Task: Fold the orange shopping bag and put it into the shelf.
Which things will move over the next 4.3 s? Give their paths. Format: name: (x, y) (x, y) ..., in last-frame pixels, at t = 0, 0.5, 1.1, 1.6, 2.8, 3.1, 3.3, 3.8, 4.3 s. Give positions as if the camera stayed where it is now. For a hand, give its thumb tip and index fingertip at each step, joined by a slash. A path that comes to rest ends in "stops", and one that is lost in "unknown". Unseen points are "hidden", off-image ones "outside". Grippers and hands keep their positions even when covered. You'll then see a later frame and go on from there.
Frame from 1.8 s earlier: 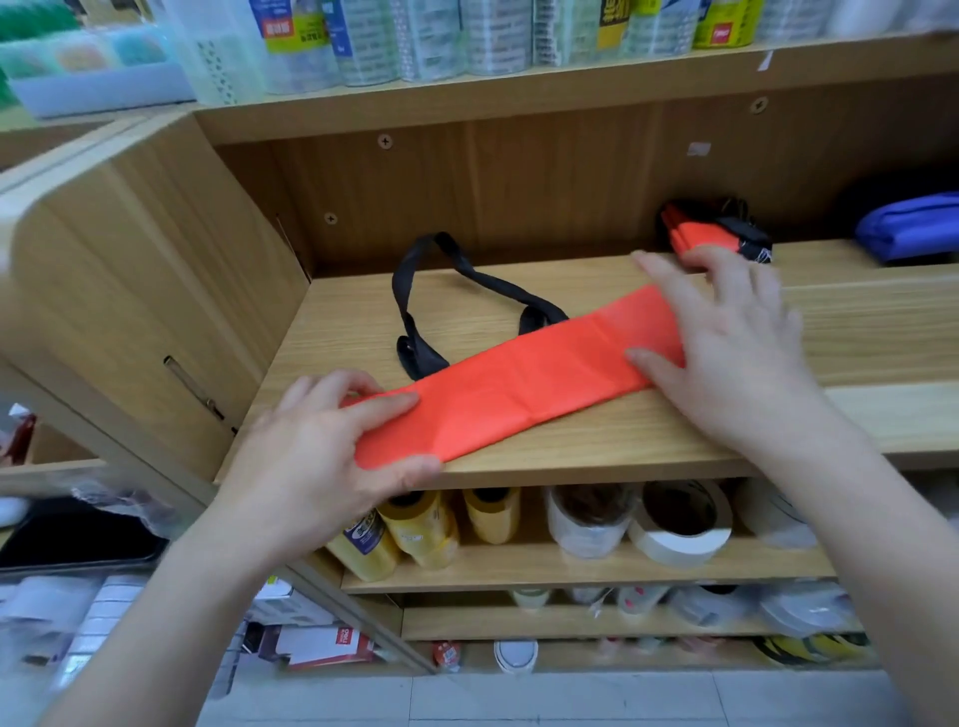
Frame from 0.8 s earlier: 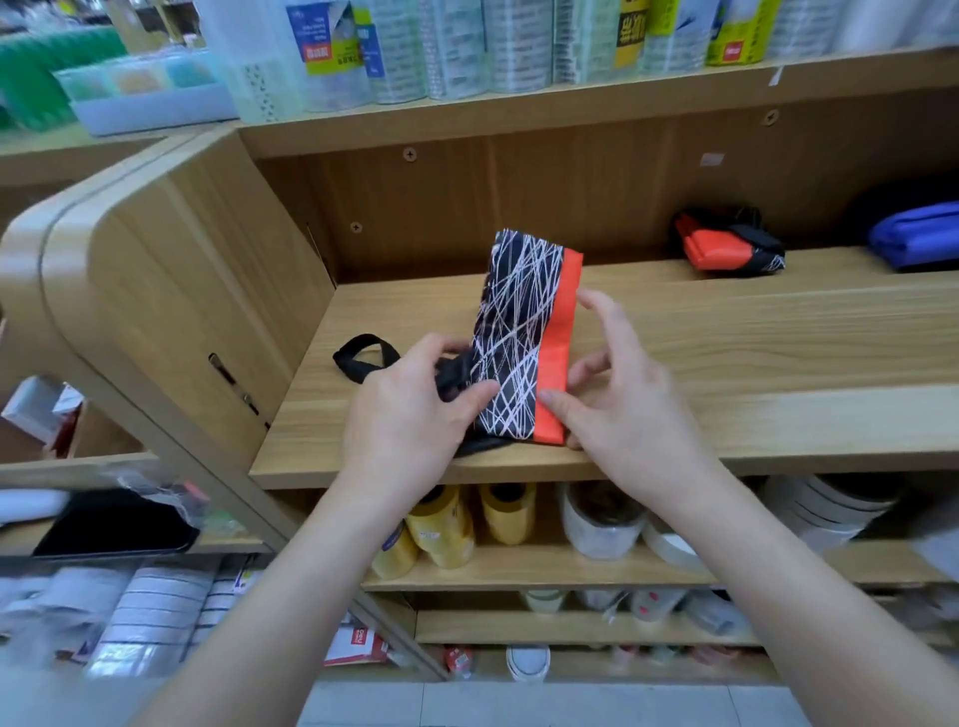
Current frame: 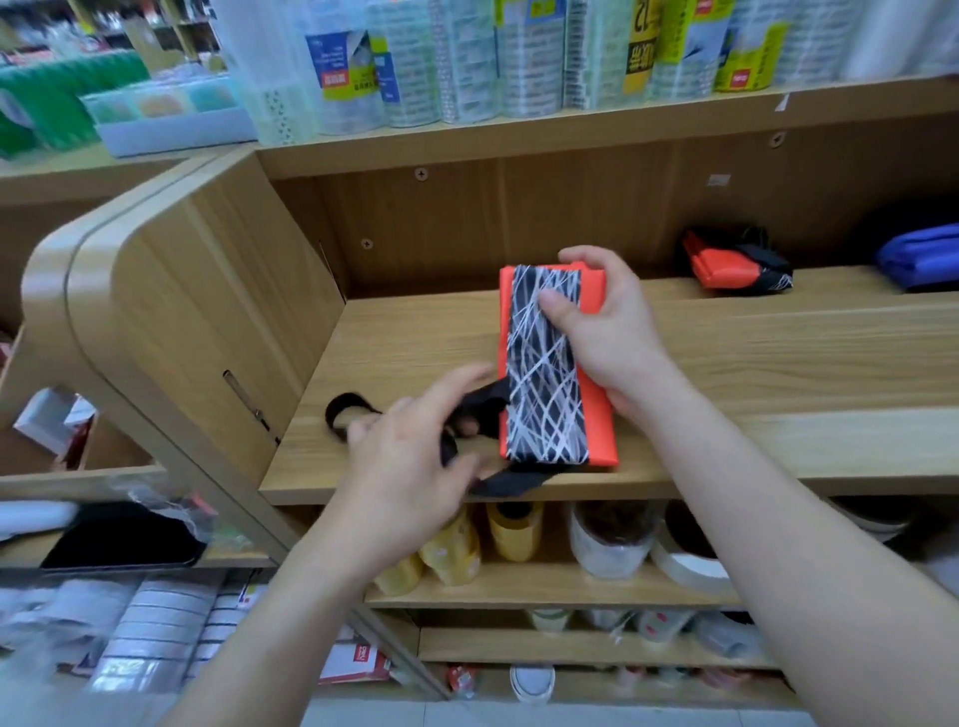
orange shopping bag with black handles: (554, 367) (605, 370) (574, 377) (570, 381) (645, 397) (675, 386) (676, 380) (631, 406) (729, 483)
left hand: (493, 446)/(493, 361) (498, 446)/(513, 334) (547, 377)/(536, 375) (573, 381)/(548, 365) (551, 498)/(535, 401) (489, 498)/(480, 474) (462, 411)/(454, 420) (490, 291)/(541, 264) (508, 388)/(690, 275)
right hand: (537, 297)/(554, 260) (609, 290)/(618, 272) (604, 284)/(564, 330) (615, 303)/(581, 279) (599, 380)/(613, 379) (631, 373)/(633, 372) (620, 374)/(627, 341) (610, 380)/(535, 360) (633, 457)/(635, 470)

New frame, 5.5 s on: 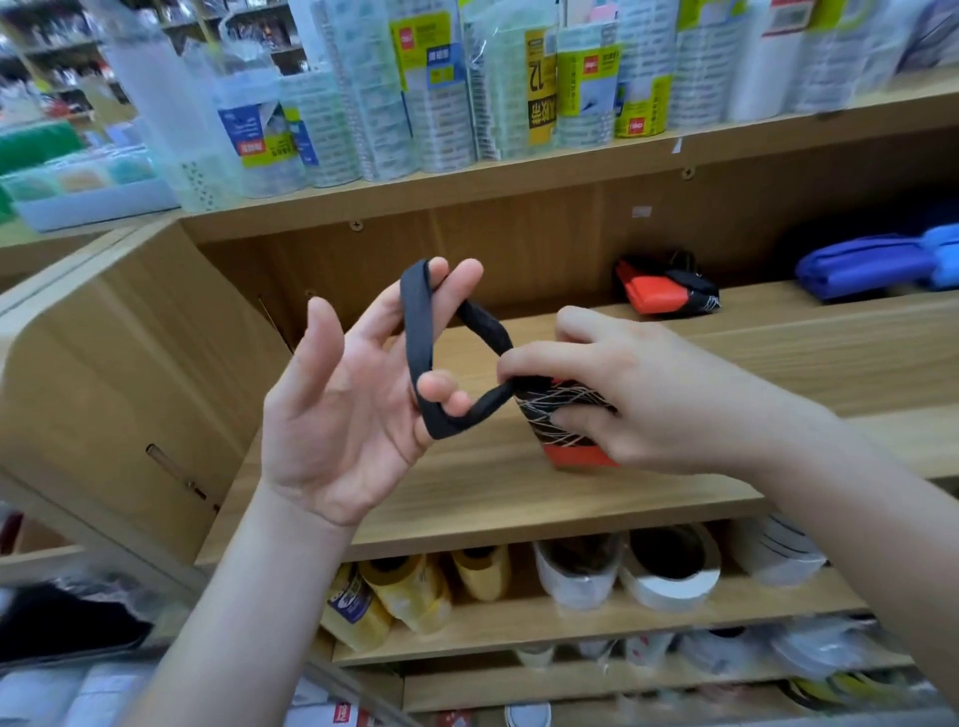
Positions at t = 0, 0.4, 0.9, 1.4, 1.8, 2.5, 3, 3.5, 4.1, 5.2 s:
orange shopping bag with black handles: (569, 420) (639, 458) (632, 490) (646, 476) (694, 515) (604, 353) (582, 409) (617, 431) (637, 426) (596, 399)
left hand: (351, 303)/(456, 271) (454, 373)/(418, 259) (438, 290)/(501, 291) (459, 314)/(487, 300) (530, 465)/(552, 399) (402, 261)/(545, 258) (521, 339)/(520, 311) (543, 428)/(530, 422) (564, 411)/(552, 362) (510, 358)/(553, 330)
right hand: (543, 410)/(486, 367) (560, 419)/(535, 415) (564, 441)/(506, 353) (555, 420)/(527, 414) (591, 469)/(573, 478) (593, 371)/(590, 336) (592, 407)/(556, 356) (620, 415)/(595, 342) (653, 391)/(594, 336) (598, 395)/(582, 301)

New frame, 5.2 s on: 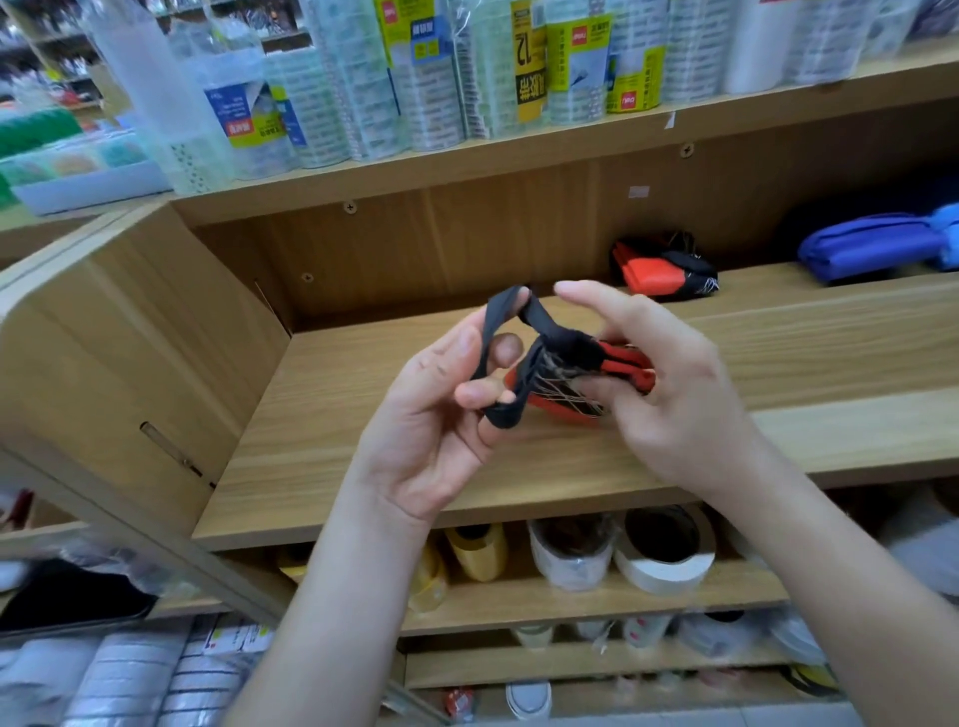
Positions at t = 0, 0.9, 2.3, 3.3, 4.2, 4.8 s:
orange shopping bag with black handles: (577, 378) (559, 377) (559, 359) (518, 372) (562, 386) (537, 359)
left hand: (486, 336)/(534, 309) (531, 364)/(509, 383) (550, 381)/(522, 359) (515, 372)/(511, 361) (562, 389)/(538, 337) (495, 300)/(522, 315)
right hand: (583, 375)/(563, 279) (572, 351)/(564, 329) (552, 395)/(545, 330) (534, 370)/(541, 366) (552, 319)/(543, 329) (549, 328)/(557, 291)

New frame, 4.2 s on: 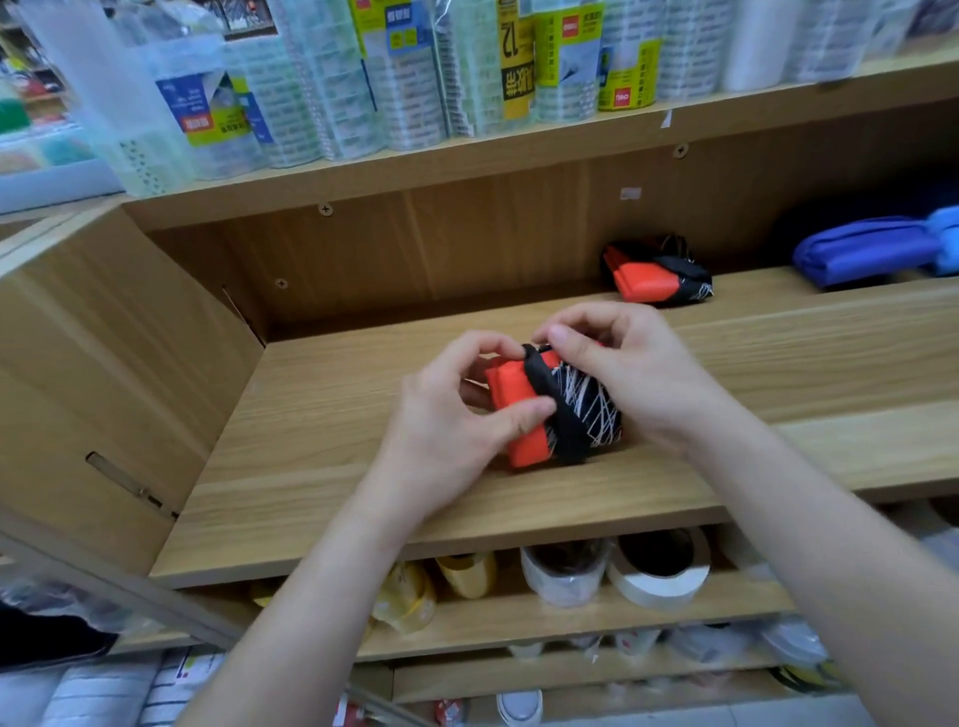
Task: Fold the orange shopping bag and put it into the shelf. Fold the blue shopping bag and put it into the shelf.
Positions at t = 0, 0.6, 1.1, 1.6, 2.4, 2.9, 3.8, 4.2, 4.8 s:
orange shopping bag with black handles: (554, 408) (527, 377) (568, 309) (568, 293) (546, 295) stops
bundled orange and black bag: (656, 274) (656, 274) (656, 274) (646, 279) (631, 278) stops
left hand: (555, 410)/(528, 353) (482, 313)/(510, 328) (552, 293)/(540, 299) (570, 313)/(552, 270) (537, 316)/(510, 273) (582, 340)/(593, 329) outside outside outside
right hand: (543, 332)/(534, 343) (539, 344)/(548, 302) (682, 307)/(697, 252) (645, 307)/(663, 264) (658, 288)/(700, 226) outside outside outside outside

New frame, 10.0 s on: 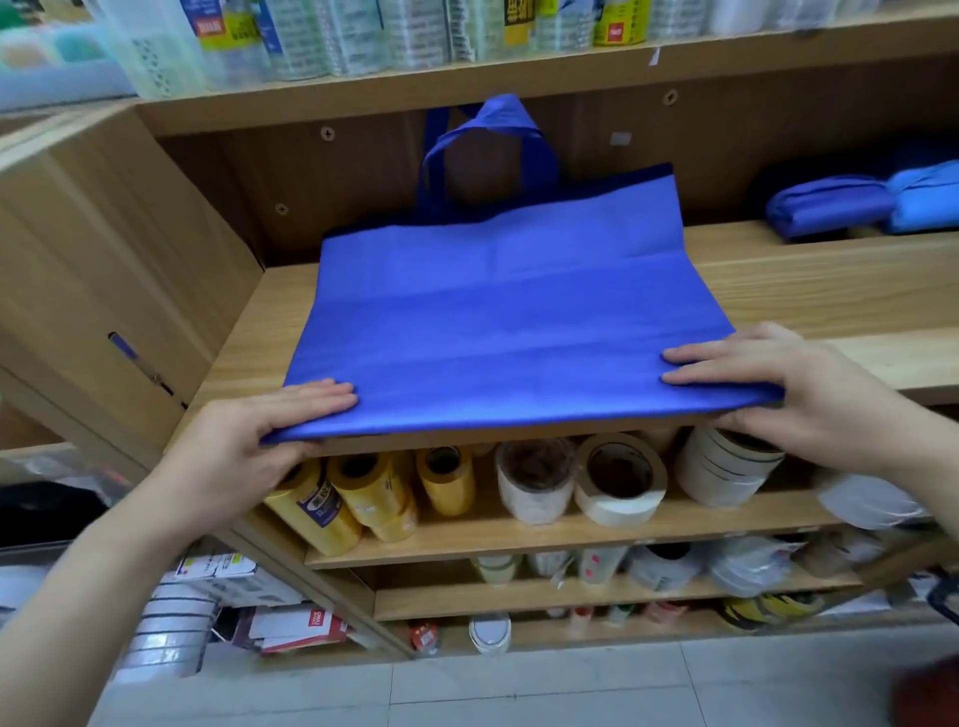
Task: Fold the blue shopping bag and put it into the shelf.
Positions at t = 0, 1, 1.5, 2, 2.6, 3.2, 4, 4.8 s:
dark blue shopping bag: (512, 318) (510, 320) (519, 305) (511, 335) (508, 324) (514, 338) (476, 360) (433, 380)
left hand: (311, 448)/(355, 390) (322, 306)/(303, 351) (353, 321)/(334, 299) (348, 445)/(373, 357) (298, 374)/(307, 354) (338, 322)/(298, 326) (407, 464)/(423, 356) (389, 409)/(410, 385)
right hand: (701, 430)/(660, 380) (686, 321)/(694, 286) (688, 305)/(710, 259) (673, 334)/(653, 312) (717, 365)/(696, 318) (690, 310)/(736, 272) (626, 299)/(630, 181) (520, 475)/(463, 389)

